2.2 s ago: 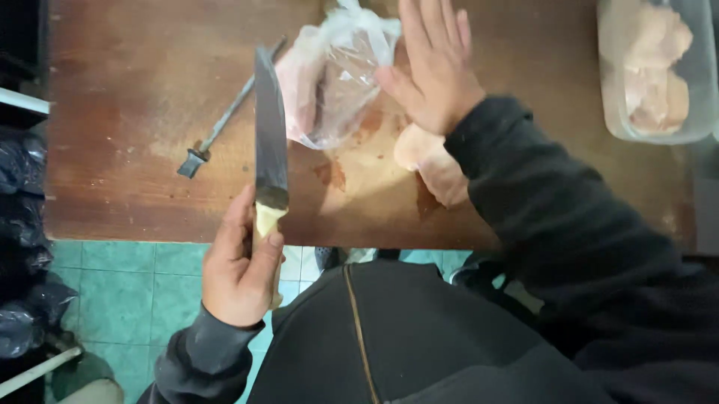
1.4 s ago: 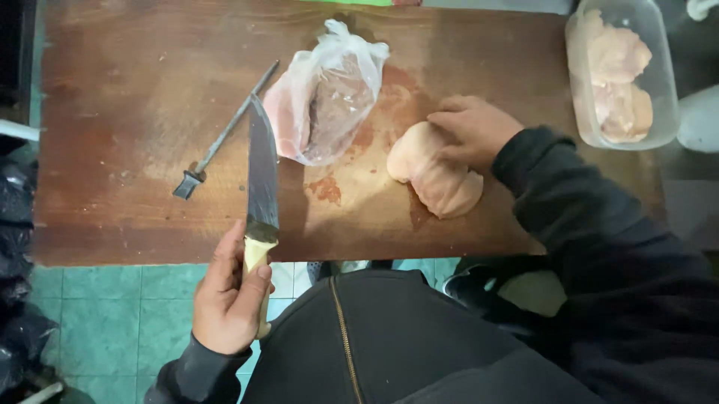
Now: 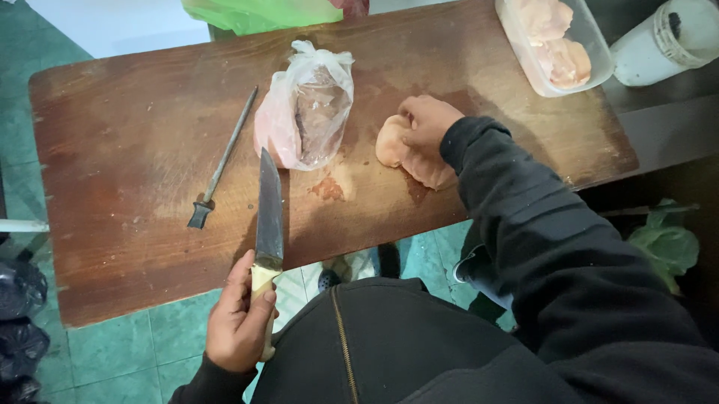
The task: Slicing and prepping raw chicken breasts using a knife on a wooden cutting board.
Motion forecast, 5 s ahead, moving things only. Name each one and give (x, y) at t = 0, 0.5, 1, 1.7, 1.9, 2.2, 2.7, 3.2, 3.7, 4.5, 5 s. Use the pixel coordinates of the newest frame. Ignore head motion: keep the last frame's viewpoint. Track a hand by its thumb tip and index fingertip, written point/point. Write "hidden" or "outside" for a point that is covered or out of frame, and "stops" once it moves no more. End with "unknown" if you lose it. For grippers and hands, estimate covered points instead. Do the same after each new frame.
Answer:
large knife with cream handle: (268, 241) (286, 234) (340, 200) (348, 200) (355, 199) (377, 191) (269, 230) (192, 237) (283, 112) (258, 119) (223, 92)
thin sliced chicken fillet: (413, 153) (425, 155) (568, 79) (547, 27) stops
whole raw chicken breast: (277, 129) (277, 129) (277, 129) (277, 129) (277, 129) (277, 129) (277, 129) (282, 143) (323, 148) (341, 129) (482, 74)
thin translucent white plastic bag: (310, 110) (310, 110) (310, 110) (310, 110) (310, 110) (310, 110) (291, 108) (298, 107) (331, 112) (321, 150) (320, 126)
left hand: (269, 296)/(253, 255) (286, 286)/(269, 248) (343, 255)/(322, 217) (358, 252)/(333, 219) (368, 253)/(342, 219) (385, 251)/(359, 216) (291, 294)/(259, 261) (220, 282)/(181, 245) (306, 161)/(271, 135) (278, 162)/(246, 143) (249, 133)/(220, 118)
right hand: (402, 135)/(403, 115) (423, 141)/(426, 136) (583, 60)/(584, 47) (578, 15)/(587, 4) (551, 28)/(552, 18) (500, 13)/(500, 9) (277, 121)/(265, 105) (268, 131)/(280, 113) (329, 169)/(320, 143) (359, 137)/(360, 116) (491, 106)/(504, 84)

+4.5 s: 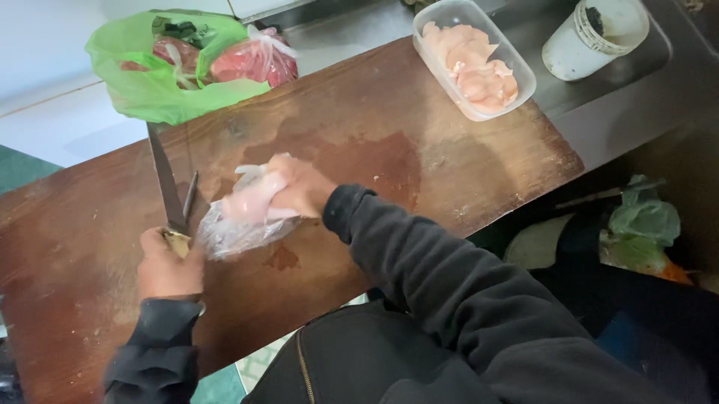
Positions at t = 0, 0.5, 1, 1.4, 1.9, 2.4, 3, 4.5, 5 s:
large knife with cream handle: (172, 208) (128, 192) (132, 262) (235, 294) (271, 281) (277, 258) (279, 278) (349, 213) (251, 285)
whole raw chicken breast: (258, 198) (365, 127) (366, 195) (362, 193) (360, 187) (367, 193) (364, 192) (378, 196) (373, 201)
thin translucent white plastic bag: (242, 222) (238, 198) (212, 234) stops
left hand: (201, 243)/(165, 233) (164, 223)/(131, 217) (174, 296)/(144, 286) (258, 341)/(239, 319) (267, 327)/(255, 290) (259, 304)/(272, 268) (268, 336)/(260, 298) (332, 241)/(344, 201) (227, 308)/(267, 256)
right hand: (273, 204)/(268, 185) (376, 160)/(379, 139) (367, 196)/(349, 180) (360, 202)/(355, 195) (353, 213)/(351, 197) (366, 184)/(366, 170) (368, 181)/(351, 166) (367, 228)/(371, 218) (370, 231)/(372, 223)

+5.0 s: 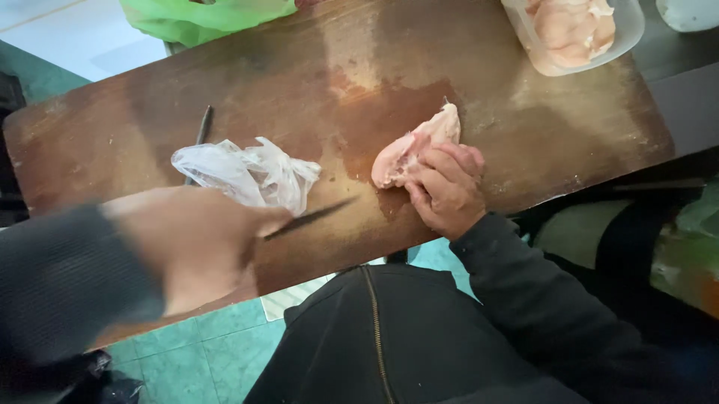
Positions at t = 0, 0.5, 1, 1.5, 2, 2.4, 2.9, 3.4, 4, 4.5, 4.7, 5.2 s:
large knife with cream handle: (281, 230) (385, 175) (341, 187) (411, 151) (406, 138) (377, 167) (338, 184) (356, 199) (292, 230) (342, 205) (361, 187) (374, 197)
whole raw chicken breast: (418, 150) (425, 149) (422, 154) (425, 149) (434, 146) (423, 144) (414, 149) (419, 151) stops
left hand: (255, 252)/(299, 201) (344, 206)/(372, 173) (275, 249)/(313, 188) (388, 198)/(401, 148) (392, 170)/(399, 128) (358, 197)/(367, 154) (318, 231)/(329, 185) (331, 236)/(346, 194) (264, 257)/(294, 222) (324, 243)/(333, 195) (344, 230)/(352, 187) (339, 248)/(365, 213)
right hand: (411, 185)/(415, 176) (411, 190)/(410, 180) (426, 171)/(438, 164) (442, 143)/(461, 119) (447, 147)/(465, 125) (427, 172)/(429, 154) (393, 196)/(389, 184) (413, 186)/(425, 176) (415, 178)/(419, 165) (446, 125)/(464, 110) (446, 123)/(459, 116) (424, 204)/(428, 195)

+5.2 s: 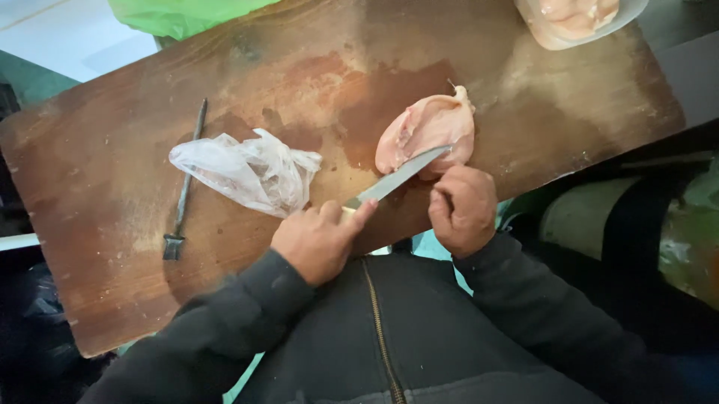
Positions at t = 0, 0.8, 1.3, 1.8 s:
large knife with cream handle: (382, 187) (385, 154) (380, 142) (398, 127)
left hand: (349, 241)/(373, 204) (345, 186)/(378, 164) (335, 177)/(367, 153) (356, 173)/(382, 138)
right hand: (433, 193)/(437, 184) (385, 192)/(399, 151) (381, 190)/(397, 145) (378, 176)/(390, 135)

